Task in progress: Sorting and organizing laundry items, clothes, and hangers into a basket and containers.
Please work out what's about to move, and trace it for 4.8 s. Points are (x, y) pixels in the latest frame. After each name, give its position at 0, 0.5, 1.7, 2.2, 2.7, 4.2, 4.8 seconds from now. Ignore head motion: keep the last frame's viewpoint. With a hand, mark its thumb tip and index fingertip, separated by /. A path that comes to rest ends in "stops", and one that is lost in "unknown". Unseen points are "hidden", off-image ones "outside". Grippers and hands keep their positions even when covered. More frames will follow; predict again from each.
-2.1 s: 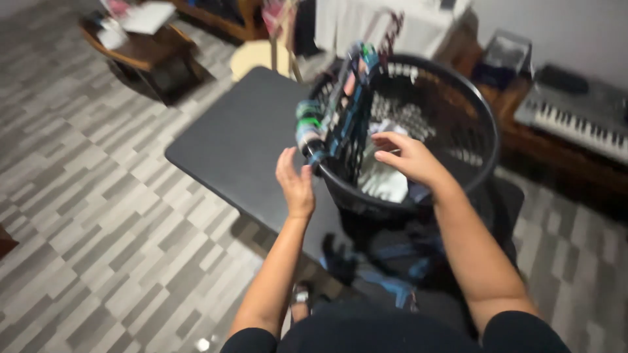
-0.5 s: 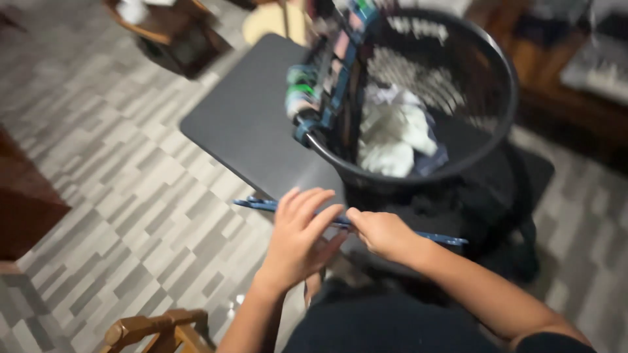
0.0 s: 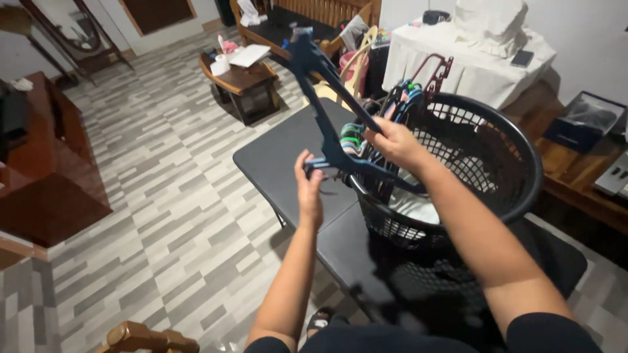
blue and black hangers: (343, 123) (404, 149) (389, 154) (389, 154) (389, 154) hidden hidden
black garment: hidden hidden (518, 333) (445, 352) outside (456, 328) (456, 328)
left hand: (319, 174)/(303, 154) (368, 178)/(366, 170) (408, 292)/(408, 277) outside/(458, 307) (562, 349)/(567, 352) outside/(513, 346) outside
right hand: (370, 136)/(369, 140) (405, 177)/(416, 172) (499, 331)/(506, 326) (469, 322)/(468, 317) outside outside/(619, 343) outside

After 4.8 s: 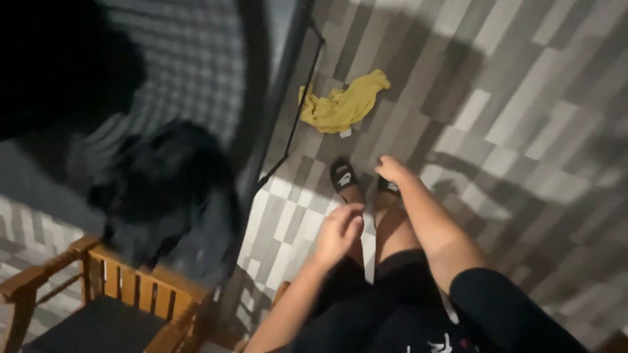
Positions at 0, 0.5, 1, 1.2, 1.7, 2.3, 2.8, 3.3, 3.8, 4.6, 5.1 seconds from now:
black garment: (167, 196) (167, 196) (167, 196) (167, 196) (167, 196) (167, 196) (167, 196) (167, 196) outside outside outside
yellow garment: (343, 104) (344, 103) (364, 94) (390, 120) (363, 255) (171, 350) outside (201, 242) outside outside outside
left hand: (358, 217)/(359, 205) (359, 175)/(363, 165) (367, 144)/(352, 117) (381, 153)/(383, 141) (291, 345)/(299, 297) outside outside (126, 294)/(141, 286) outside outside outside
right hand: (374, 164)/(377, 160) (337, 121)/(335, 121) (366, 136)/(358, 135) (407, 169)/(396, 152) (430, 187)/(421, 176) outside/(223, 289) (260, 310)/(255, 291) (182, 168)/(186, 156) outside outside outside

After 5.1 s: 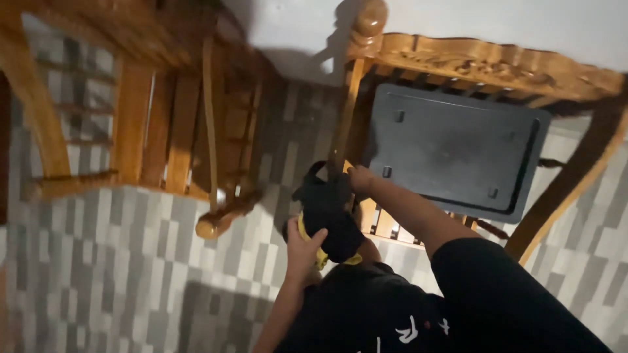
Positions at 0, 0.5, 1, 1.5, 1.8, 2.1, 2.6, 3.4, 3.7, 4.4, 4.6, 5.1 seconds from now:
black garment: (329, 214) (337, 208) (398, 224) (393, 183) hidden hidden hidden hidden hidden hidden hidden hidden
yellow garment: (316, 247) (324, 240) (364, 237) (370, 192) (378, 193) (381, 128) hidden hidden hidden hidden hidden hidden
dark gray storage box lid: (456, 152) (459, 155) (479, 150) (479, 148) (477, 146) (474, 146) (456, 160) (447, 156) (453, 157) (453, 148) (452, 149) (462, 156)
left hand: (324, 230)/(309, 218) (333, 226)/(315, 210) (385, 225)/(388, 192) (404, 145)/(405, 127) (392, 130)/(395, 118) (386, 137)/(384, 122) (347, 167)/(356, 162) (378, 170)/(370, 151) (377, 166)/(363, 152) (376, 157)/(360, 146) (377, 156)/(361, 144) (376, 165)/(357, 150)
right hand: (356, 199)/(351, 179) (364, 198)/(361, 188) (376, 166)/(384, 164) (378, 167)/(394, 166) (376, 174)/(393, 171) (376, 178)/(392, 177) (359, 210)/(353, 205) (519, 193)/(533, 195) (525, 195)/(536, 199) (521, 187)/(532, 191) (519, 192)/(532, 195) (514, 199)/(539, 198)

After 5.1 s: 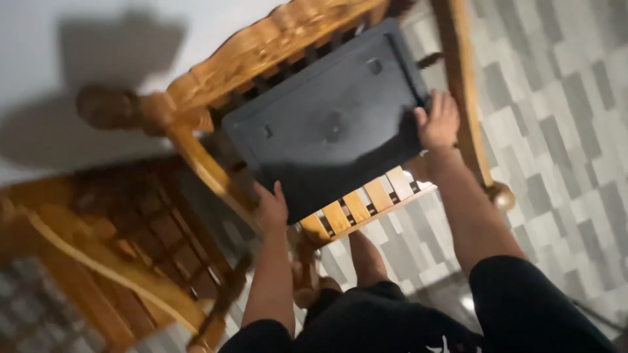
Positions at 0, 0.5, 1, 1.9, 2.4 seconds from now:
dark gray storage box lid: (329, 123) (358, 172) stops
left hand: (277, 183)/(254, 181) (358, 264)/(345, 234) outside outside outside
right hand: (417, 113)/(436, 95) (441, 346)/(466, 339) outside outside outside

